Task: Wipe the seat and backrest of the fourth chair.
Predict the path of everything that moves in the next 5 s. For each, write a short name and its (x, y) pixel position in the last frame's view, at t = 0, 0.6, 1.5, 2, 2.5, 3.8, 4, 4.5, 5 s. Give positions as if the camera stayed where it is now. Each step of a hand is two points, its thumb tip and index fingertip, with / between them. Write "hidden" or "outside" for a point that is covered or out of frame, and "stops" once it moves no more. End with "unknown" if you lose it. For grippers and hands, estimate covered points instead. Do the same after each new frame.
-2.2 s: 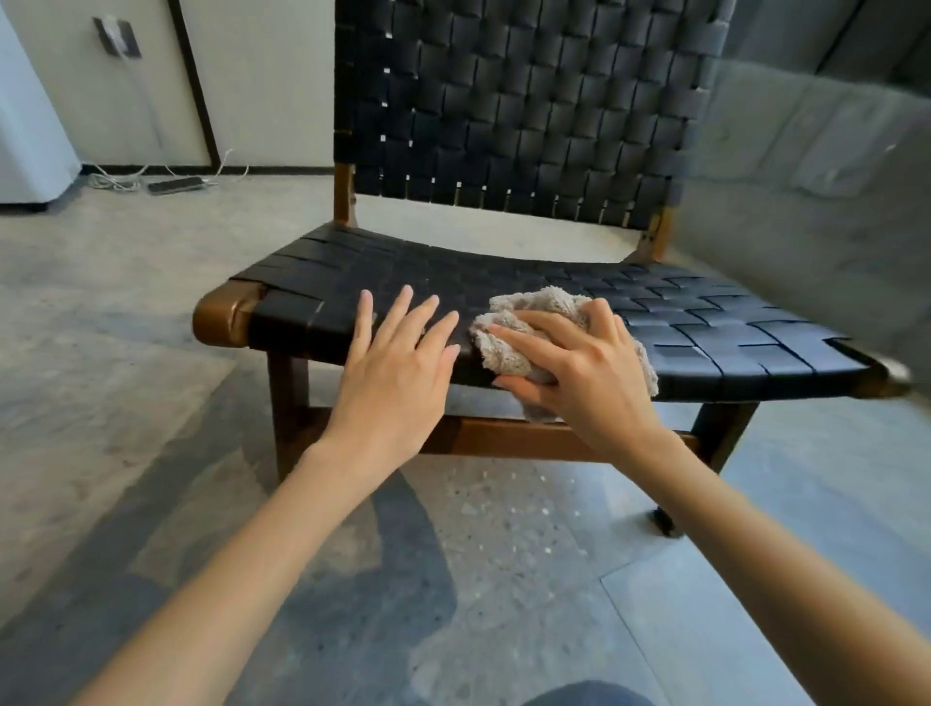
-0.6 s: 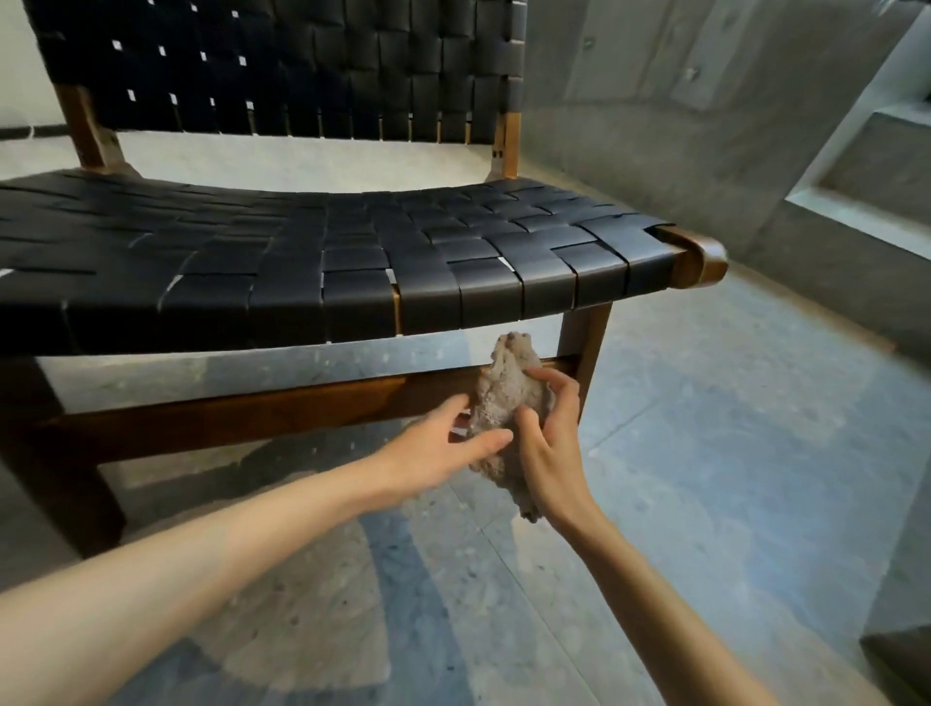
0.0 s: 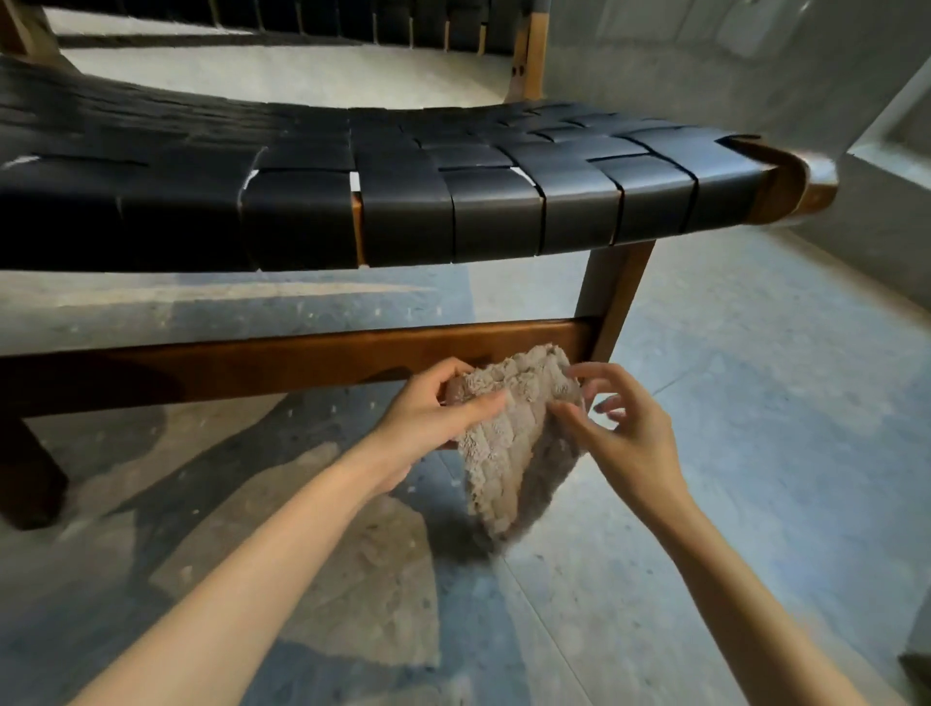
gray textured cleaning cloth: (516, 437) (486, 463) (471, 341) (474, 362) (479, 350) (114, 411) (152, 392) (425, 364) (514, 342)
left hand: (515, 392)/(498, 381) (459, 388)/(452, 398) (416, 310)/(414, 307) (461, 363)/(497, 305) (459, 374)/(497, 314) (54, 427)/(12, 363) (91, 394)/(77, 379) (410, 374)/(404, 339) (489, 360)/(504, 313)
right hand: (547, 397)/(563, 379) (517, 415)/(511, 419) (540, 308)/(565, 264) (495, 376)/(513, 318) (521, 373)/(525, 327) (166, 399)/(131, 311) (176, 393)/(147, 315) (440, 373)/(447, 327) (542, 351)/(540, 318)

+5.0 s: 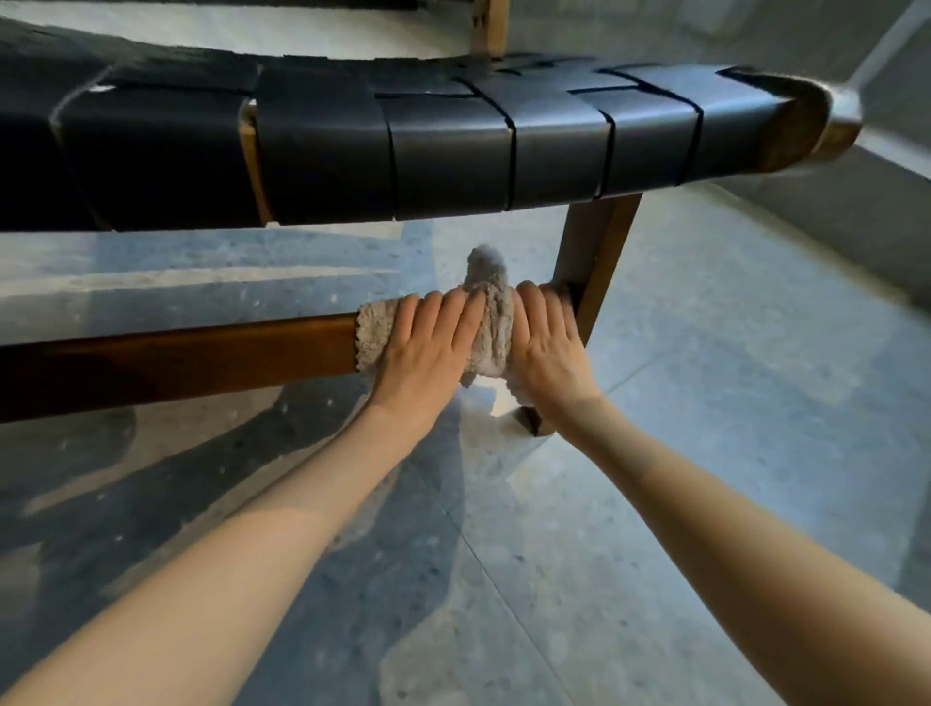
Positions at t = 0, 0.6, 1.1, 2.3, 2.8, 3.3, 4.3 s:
gray textured cleaning cloth: (486, 323) (556, 417) (589, 324) (583, 292) (557, 346) (561, 365) (468, 430)
left hand: (458, 343)/(474, 290) (521, 377)/(530, 350) (540, 274)/(531, 263) (584, 316)/(585, 248) (565, 376)/(570, 326) (558, 381)/(560, 354) (469, 407)/(470, 350)
right hand: (517, 332)/(514, 295) (627, 401)/(622, 405) (665, 300)/(651, 288) (606, 293)/(592, 258) (590, 338)/(592, 297) (583, 352)/(572, 316) (477, 381)/(496, 340)

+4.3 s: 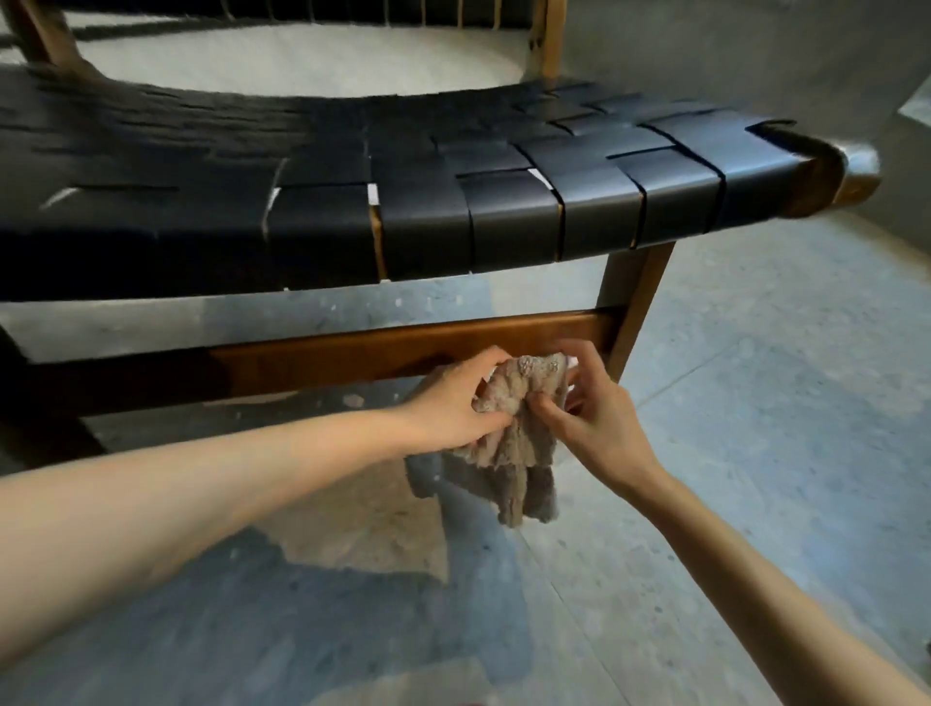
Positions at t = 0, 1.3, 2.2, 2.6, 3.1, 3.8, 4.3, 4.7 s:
gray textured cleaning cloth: (516, 429) outside outside outside (29, 465) (57, 457) (59, 460) (12, 522)
left hand: (517, 410)/(519, 360) outside outside outside outside (30, 466)/(31, 429) (37, 472)/(32, 432) (6, 507)/outside
right hand: (525, 388)/(542, 354) outside outside outside (26, 508)/(42, 425) (49, 513)/(67, 425) (35, 511)/(52, 429) (16, 506)/(19, 483)

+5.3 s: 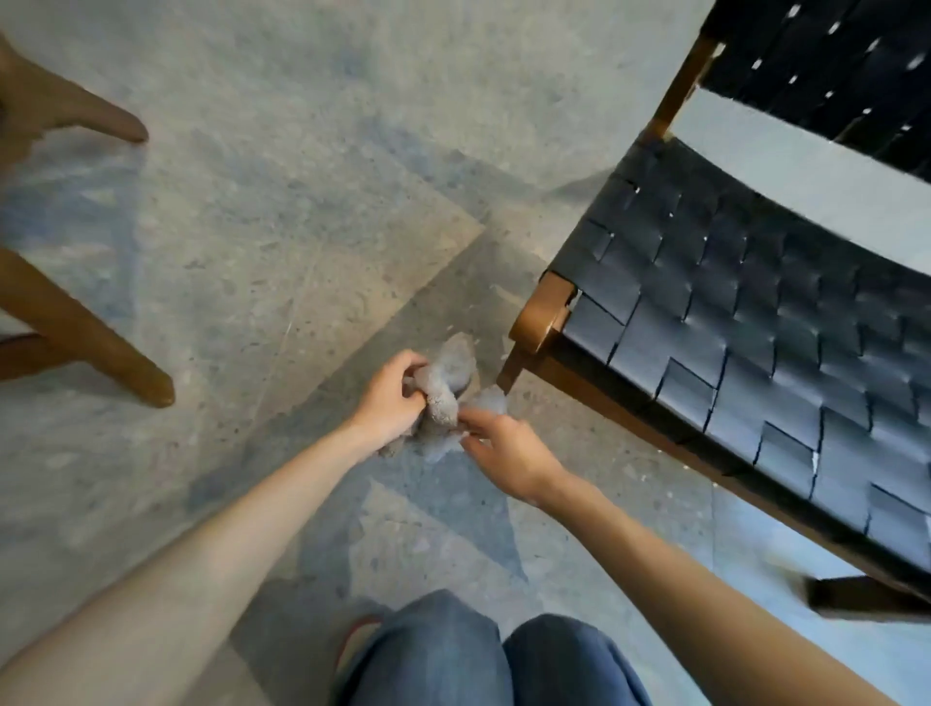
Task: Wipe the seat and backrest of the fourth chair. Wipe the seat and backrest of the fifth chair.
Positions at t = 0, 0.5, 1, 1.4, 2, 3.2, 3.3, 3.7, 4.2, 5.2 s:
gray textured cleaning cloth: (444, 396) outside hidden outside outside outside outside outside outside outside
left hand: (413, 394)/(428, 370) outside unknown
right hand: (465, 439)/(445, 421) outside unknown

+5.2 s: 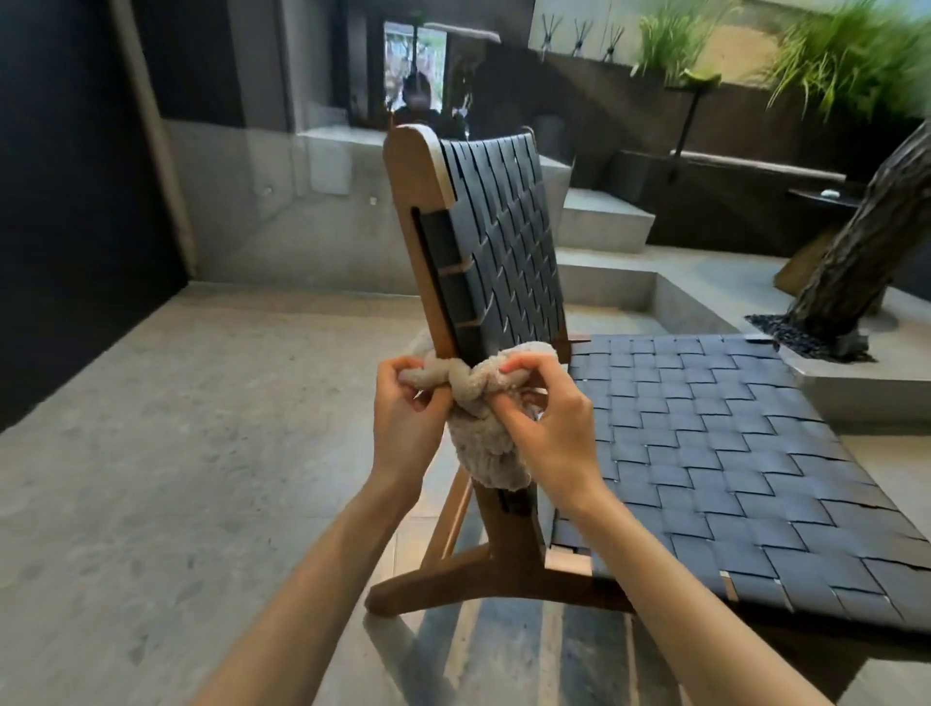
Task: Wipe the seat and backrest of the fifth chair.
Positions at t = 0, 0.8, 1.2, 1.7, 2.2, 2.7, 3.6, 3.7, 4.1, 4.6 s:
gray textured cleaning cloth: (480, 408) (477, 399) (512, 556) (541, 604) (538, 594) (542, 584) (648, 595) (680, 589) (872, 588) outside
left hand: (453, 373)/(432, 360) (457, 405)/(441, 385) (505, 544)/(490, 523) (518, 576)/(512, 558) (520, 577)/(481, 552) (538, 567)/(479, 566) (723, 600)/(666, 552) (762, 617)/(709, 558) outside outside
right hand: (488, 395)/(501, 367) (490, 390)/(502, 368) (534, 530)/(541, 521) (557, 640)/(577, 633) (559, 594)/(578, 582) (568, 567)/(567, 551) (741, 616)/(745, 612) (772, 626)/(780, 624) outside outside

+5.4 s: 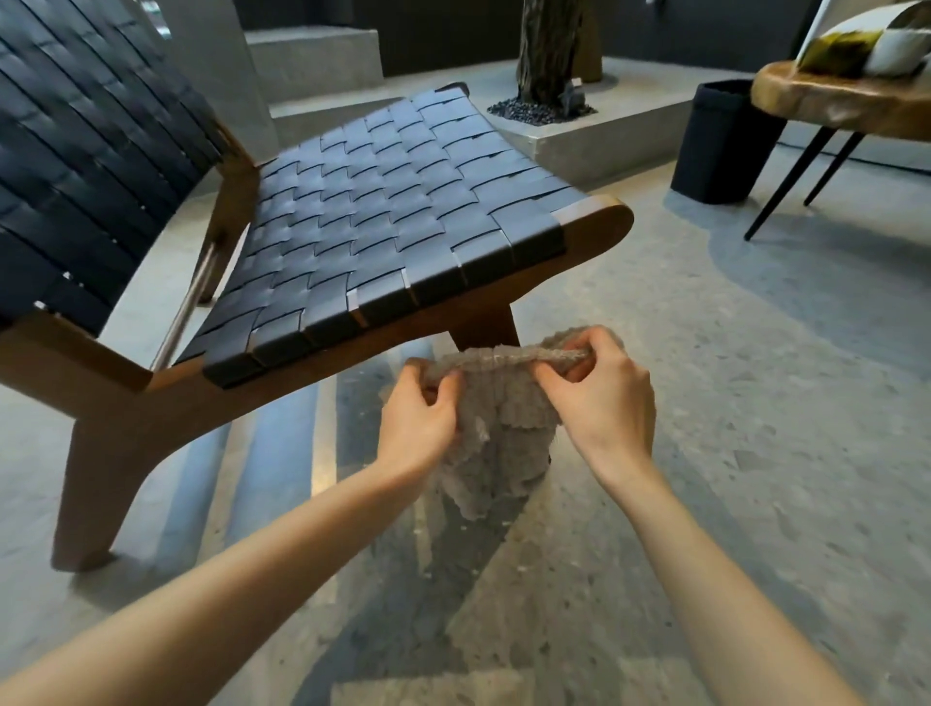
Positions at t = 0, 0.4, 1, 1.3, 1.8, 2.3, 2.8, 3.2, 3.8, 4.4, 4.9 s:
gray textured cleaning cloth: (498, 415) (488, 353) (501, 396) (524, 445) (503, 398) (460, 377) (262, 477) (70, 482) (109, 460) (88, 547) (78, 504)
left hand: (453, 364)/(451, 370) (461, 333)/(425, 336) (498, 383)/(475, 353) (520, 441)/(511, 424) (503, 384)/(476, 355) (448, 354)/(443, 341) (227, 465)/(198, 427) (56, 451)/(6, 403) (91, 446)/(85, 408) (65, 551)/(70, 518) (82, 494)/(62, 453)
right hand: (533, 354)/(559, 348) (502, 315)/(528, 286) (523, 381)/(510, 354) (530, 428)/(523, 411) (524, 388)/(514, 375) (466, 354)/(465, 340) (276, 445)/(298, 424) (149, 454)/(181, 454) (139, 464)/(163, 432) (93, 565)/(110, 543) (126, 516)/(99, 510)

